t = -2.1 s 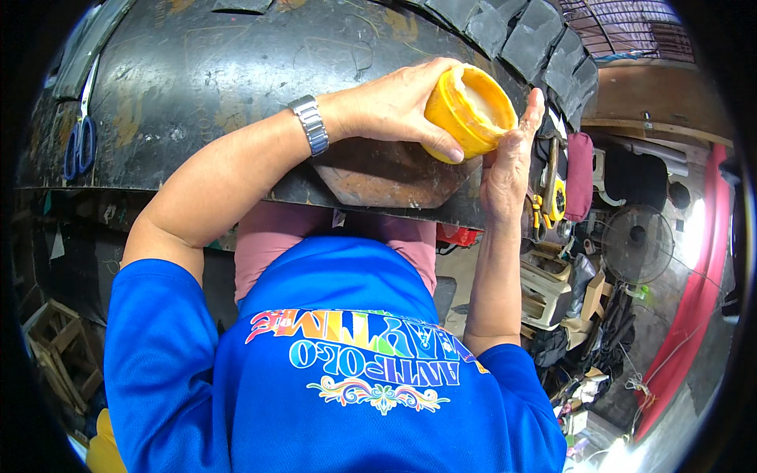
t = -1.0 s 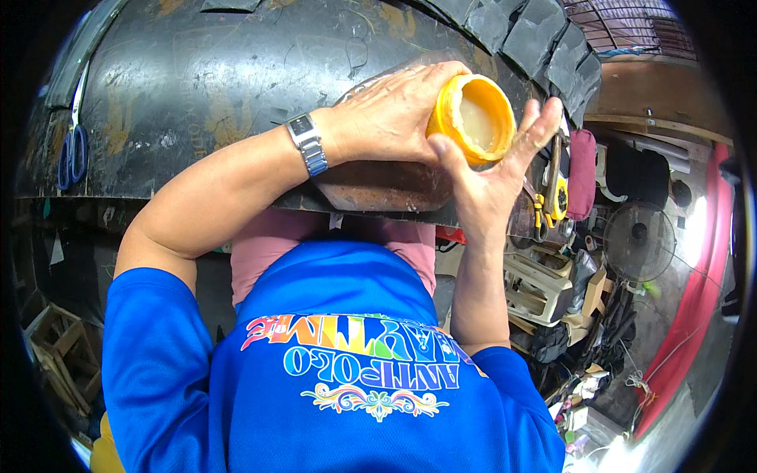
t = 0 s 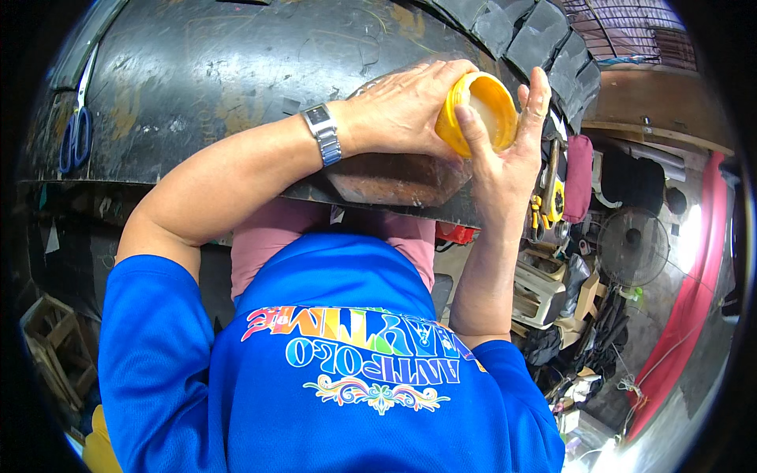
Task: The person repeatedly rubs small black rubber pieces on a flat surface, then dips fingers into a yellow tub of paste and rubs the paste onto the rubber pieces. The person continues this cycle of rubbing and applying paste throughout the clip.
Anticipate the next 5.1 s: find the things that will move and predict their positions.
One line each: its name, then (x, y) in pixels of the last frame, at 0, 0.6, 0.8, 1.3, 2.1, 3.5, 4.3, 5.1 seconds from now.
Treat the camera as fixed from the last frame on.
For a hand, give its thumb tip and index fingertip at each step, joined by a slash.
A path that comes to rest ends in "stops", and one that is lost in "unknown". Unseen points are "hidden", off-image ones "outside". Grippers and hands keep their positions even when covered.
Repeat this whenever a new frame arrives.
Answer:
yellow tub of paste: (478, 115) (474, 114) (470, 114) (465, 119) (458, 116) (447, 109) stops
yellow lid with black rubber scraps: (556, 201) (556, 201) (556, 201) (556, 201) (556, 201) (556, 201) (566, 204) (592, 197)
yellow-and-black-handled scissors: (535, 208) (535, 208) (535, 208) (535, 208) (535, 208) (535, 208) (535, 208) (564, 189)
left hand: (453, 153)/(481, 72) (449, 156)/(479, 70) (452, 144)/(482, 72) (452, 121)/(472, 81) (417, 116)/(466, 63) (406, 154)/(462, 70) (414, 152)/(466, 72) (415, 152)/(465, 67)
right hand: (452, 112)/(534, 72) (574, 128)/(570, 102) (491, 159)/(561, 101) (476, 160)/(534, 92) (508, 147)/(543, 115) (546, 214)/(582, 175) (550, 213)/(581, 178) (569, 189)/(619, 192)

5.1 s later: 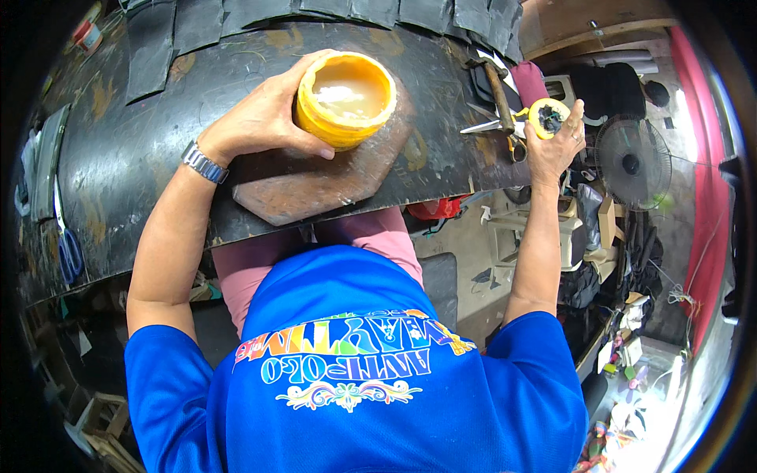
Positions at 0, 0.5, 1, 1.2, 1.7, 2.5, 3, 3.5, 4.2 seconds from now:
yellow tub of paste: (344, 102) (345, 102) (342, 101) (341, 98) (348, 104) (347, 117) (343, 114) (332, 119) (341, 125)
yellow lid with black rubber scraps: (549, 118) (529, 122) (370, 112) (334, 89) (334, 92) (363, 91) (355, 88) (334, 114) (337, 119)
yellow-and-black-handled scissors: (506, 123) (475, 130) stops
left hand: (330, 155)/(342, 55) (332, 153)/(345, 54) (337, 151)/(354, 58) (341, 148)/(353, 54) (342, 156)/(354, 50) (353, 36)/(354, 27) (352, 24)/(350, 13) (357, 150)/(301, 49) (365, 176)/(309, 75)
right hand: (529, 121)/(581, 101) (547, 121)/(538, 115) (365, 164)/(454, 76) (350, 133)/(405, 35) (357, 125)/(376, 2) (373, 35)/(373, 15) (373, 31)/(388, 13) (387, 54)/(383, 27) (366, 95)/(371, 27)

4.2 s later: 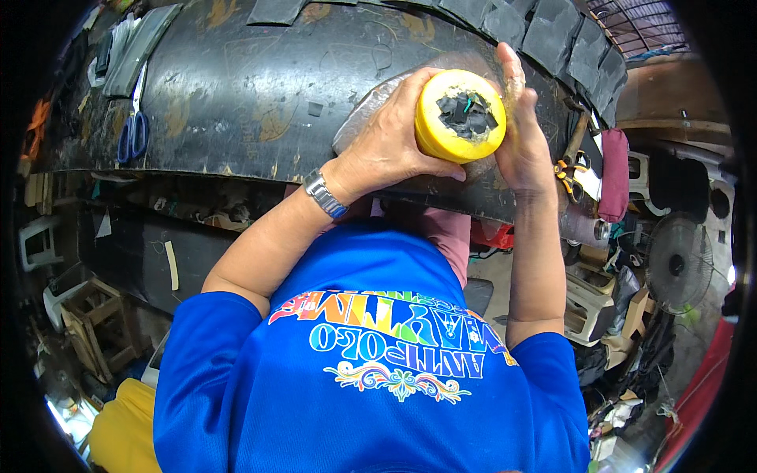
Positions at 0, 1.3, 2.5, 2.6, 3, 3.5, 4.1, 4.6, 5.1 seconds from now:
yellow tub of paste: (453, 122) (453, 126) (454, 123) (457, 123) (443, 122) (451, 124) (454, 125) (454, 125) (447, 139)
left hand: (457, 176)/(440, 67) (454, 179)/(451, 70) (467, 169)/(443, 71) (466, 174)/(445, 69) (459, 163)/(445, 73) (455, 184)/(445, 68) (456, 171)/(442, 69) (457, 172)/(438, 75) (453, 139)/(494, 102)
right hand: (492, 105)/(503, 48) (470, 91)/(494, 58) (511, 125)/(560, 75) (582, 122)/(594, 78) (437, 127)/(454, 79) (447, 143)/(542, 79) (487, 103)/(532, 63) (458, 109)/(525, 61) (441, 167)/(541, 85)

